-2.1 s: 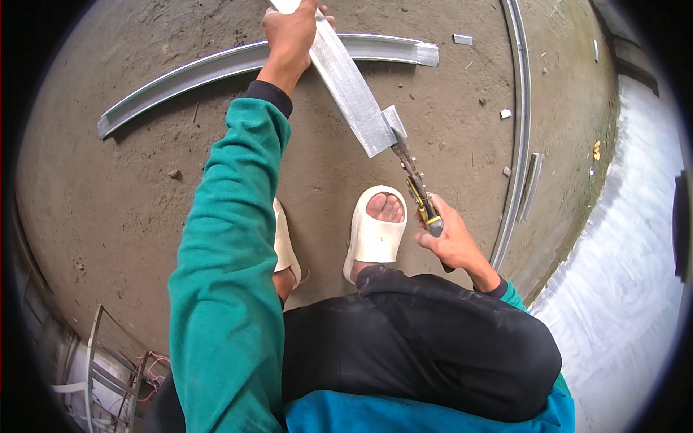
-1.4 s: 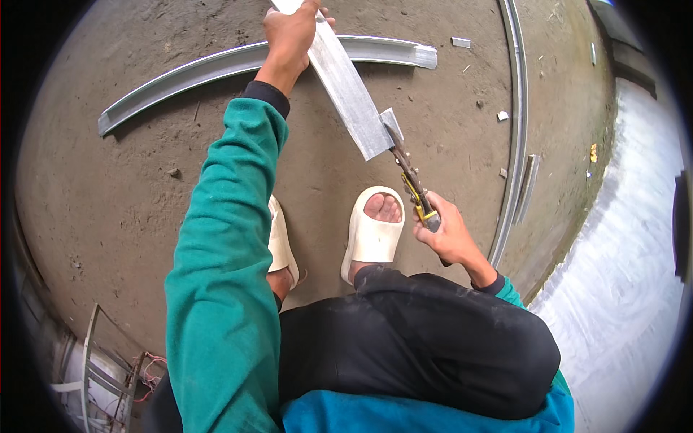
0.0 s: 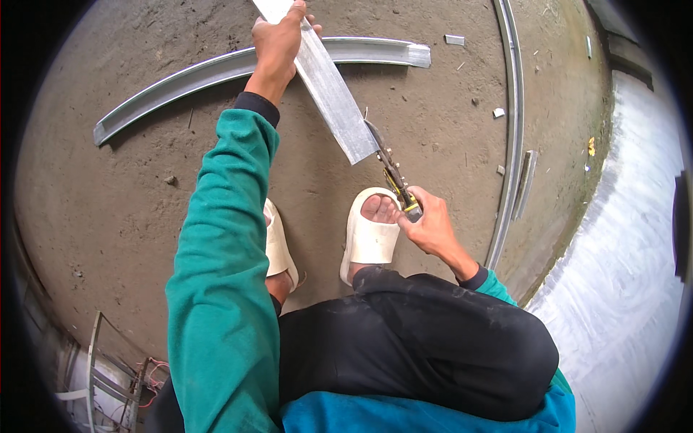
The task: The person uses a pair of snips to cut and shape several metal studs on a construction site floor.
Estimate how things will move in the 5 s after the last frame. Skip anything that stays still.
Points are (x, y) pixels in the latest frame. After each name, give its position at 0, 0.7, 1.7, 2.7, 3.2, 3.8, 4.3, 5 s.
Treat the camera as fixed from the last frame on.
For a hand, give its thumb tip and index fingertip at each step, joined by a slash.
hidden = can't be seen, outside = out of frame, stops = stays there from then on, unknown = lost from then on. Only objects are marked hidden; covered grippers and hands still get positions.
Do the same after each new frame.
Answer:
galvanized metal stud channel: (295, 38) (282, 26) (272, 19) outside outside (263, 49) (269, 70) (293, 53)
yellow-handled tin snips: (396, 180) (382, 177) (404, 158) (466, 174) (452, 177) stops
left hand: (302, 5)/(297, 12) (299, 7)/(289, 18) (294, 4)/(290, 16) outside (177, 64)/(152, 37) (162, 115)/(145, 80) (182, 117)/(174, 80) (391, 44)/(385, 41)
right hand: (399, 213)/(403, 195) (384, 214)/(387, 193) (422, 189)/(433, 190) (474, 203)/(485, 207) (449, 201)/(458, 202) (348, 76)/(353, 23) (341, 73)/(334, 46) (338, 76)/(335, 50)

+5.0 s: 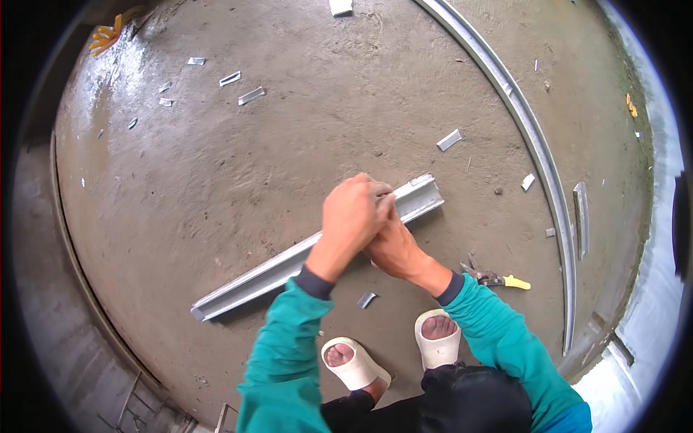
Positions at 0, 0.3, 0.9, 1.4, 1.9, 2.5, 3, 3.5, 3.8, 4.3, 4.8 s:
galvanized metal stud channel: (316, 249) (323, 246) (316, 260) (337, 293) (341, 290) stops
yellow-handled tin snips: (491, 280) (491, 280) (491, 280) (482, 275) (482, 307) (468, 287) (466, 284) stops
left hand: (390, 200)/(385, 193) (409, 198)/(400, 191) (416, 209)/(397, 204) (435, 249)/(416, 240) (442, 249)/(428, 243) (446, 251)/(437, 244) stops
right hand: (363, 240)/(349, 220) (355, 243)/(344, 218) (398, 284)/(389, 266) (474, 310)/(508, 274) (489, 339)/(475, 316) (470, 329)/(474, 293) (467, 324)/(475, 286) (463, 327)/(473, 286) (459, 326)/(473, 287) (459, 327)/(474, 288) (457, 323)/(466, 291)

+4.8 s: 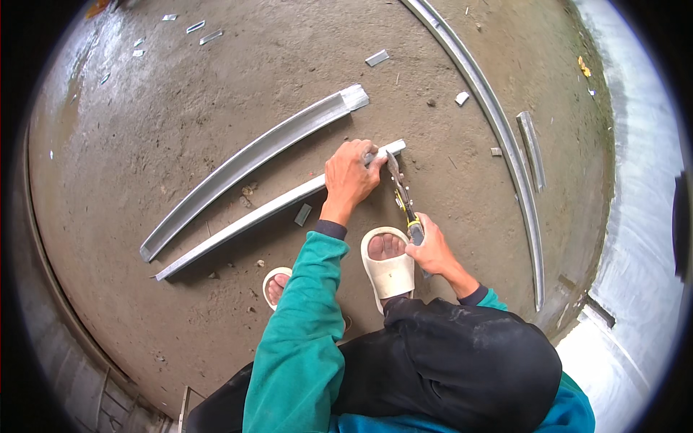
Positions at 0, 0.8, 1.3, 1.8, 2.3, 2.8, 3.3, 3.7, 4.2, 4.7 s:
galvanized metal stud channel: (281, 202) (277, 206) (270, 208) (267, 211) (271, 209) (275, 210) stops
yellow-handled tin snips: (406, 201) (409, 204) (408, 202) (409, 205) (411, 200) (410, 206) (431, 228) (418, 220) (408, 214) (405, 213)
left hand: (383, 160)/(373, 152) (383, 161)/(375, 155) (380, 158)/(375, 153) (382, 159)/(376, 152) (379, 161)/(375, 153) (381, 164)/(378, 155) (369, 177)/(354, 149) (376, 175)/(351, 157) stops
right hand: (408, 245)/(415, 214) (412, 239)/(418, 221) (410, 239)/(420, 230) (415, 240)/(421, 239) (410, 234)/(421, 233) (409, 234)/(414, 234) (431, 265)/(438, 258) (422, 259)/(426, 247) (412, 256)/(417, 240) (405, 253)/(413, 240)

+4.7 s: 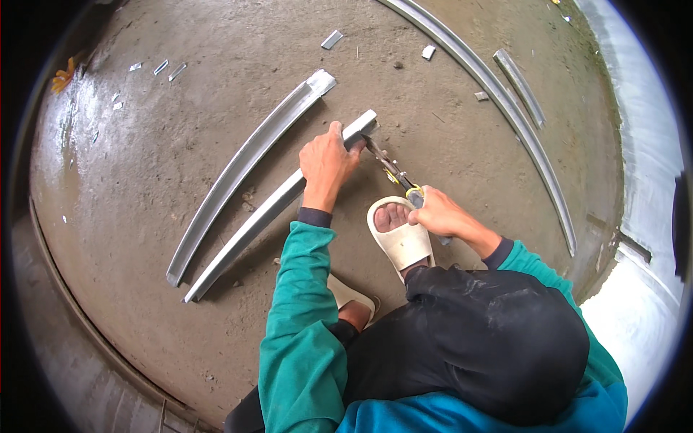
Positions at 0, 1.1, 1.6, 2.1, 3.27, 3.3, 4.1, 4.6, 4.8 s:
galvanized metal stud channel: (277, 201) (277, 199) (272, 196) (277, 198) (273, 198) (272, 196) (274, 230) (290, 238) (276, 230)
yellow-handled tin snips: (398, 178) (399, 169) (394, 165) (409, 165) (406, 158) (407, 158) (442, 173) stops
left hand: (364, 145)/(338, 139) (363, 142)/(343, 132) (359, 133)/(338, 123) (356, 132)/(348, 118) (345, 137)/(339, 117) (344, 139)/(338, 116) (361, 184)/(355, 154) (376, 207)/(372, 173) (354, 190)/(345, 160)
right hand: (413, 219)/(420, 205) (408, 203)/(406, 210) (408, 205)/(410, 207) (418, 199)/(422, 204) (427, 199)/(434, 198) (426, 201)/(434, 199) (381, 140)/(381, 122) (383, 142)/(420, 141) (389, 87)/(389, 105)

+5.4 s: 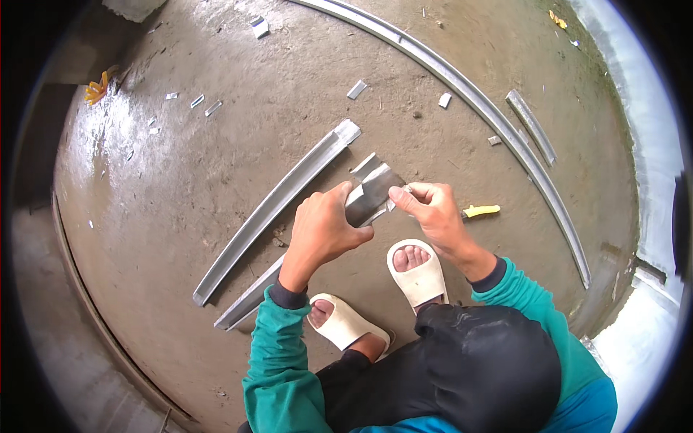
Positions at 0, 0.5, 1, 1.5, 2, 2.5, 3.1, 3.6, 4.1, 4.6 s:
galvanized metal stud channel: (290, 260) (291, 268) (256, 275) (239, 186) (242, 180) (248, 195) (250, 201) (246, 201) stops
yellow-handled tin snips: (466, 213) (466, 213) (466, 213) (466, 213) (448, 226) (415, 244) (379, 248) (373, 252) (365, 257) (366, 261)
left hand: (362, 229)/(351, 194) (357, 252)/(346, 225) (297, 263)/(305, 219) (285, 189)/(296, 175) (291, 184)/(268, 191) (274, 195)/(281, 190) (255, 196)/(269, 191) (247, 198)/(259, 188) stops
right hand: (394, 194)/(398, 210) (396, 226)/(380, 210) (415, 223)/(391, 208) (461, 262)/(477, 205) (469, 247)/(474, 212) (457, 277)/(436, 249) (446, 271)/(417, 240) (449, 270)/(411, 239) (442, 272)/(406, 241) (441, 275)/(412, 253)

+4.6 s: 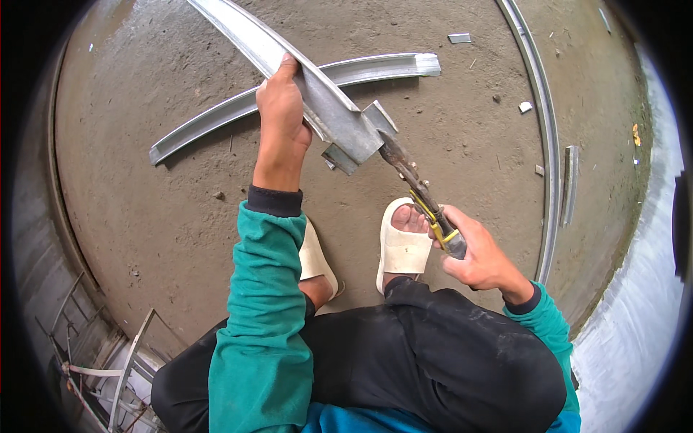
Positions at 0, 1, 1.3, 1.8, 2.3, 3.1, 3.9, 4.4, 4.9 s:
yellow-handled tin snips: (423, 198) (387, 180) (378, 177) (366, 172) (387, 168) (416, 163) (372, 142) (371, 141) (360, 136)
right hand: (450, 258)/(431, 219) (449, 257)/(430, 217) (447, 254)/(432, 223) (442, 242)/(433, 204) (445, 265)/(432, 222) (455, 271)/(434, 224) (447, 258)/(430, 206) (451, 259)/(428, 213) (446, 252)/(427, 208)

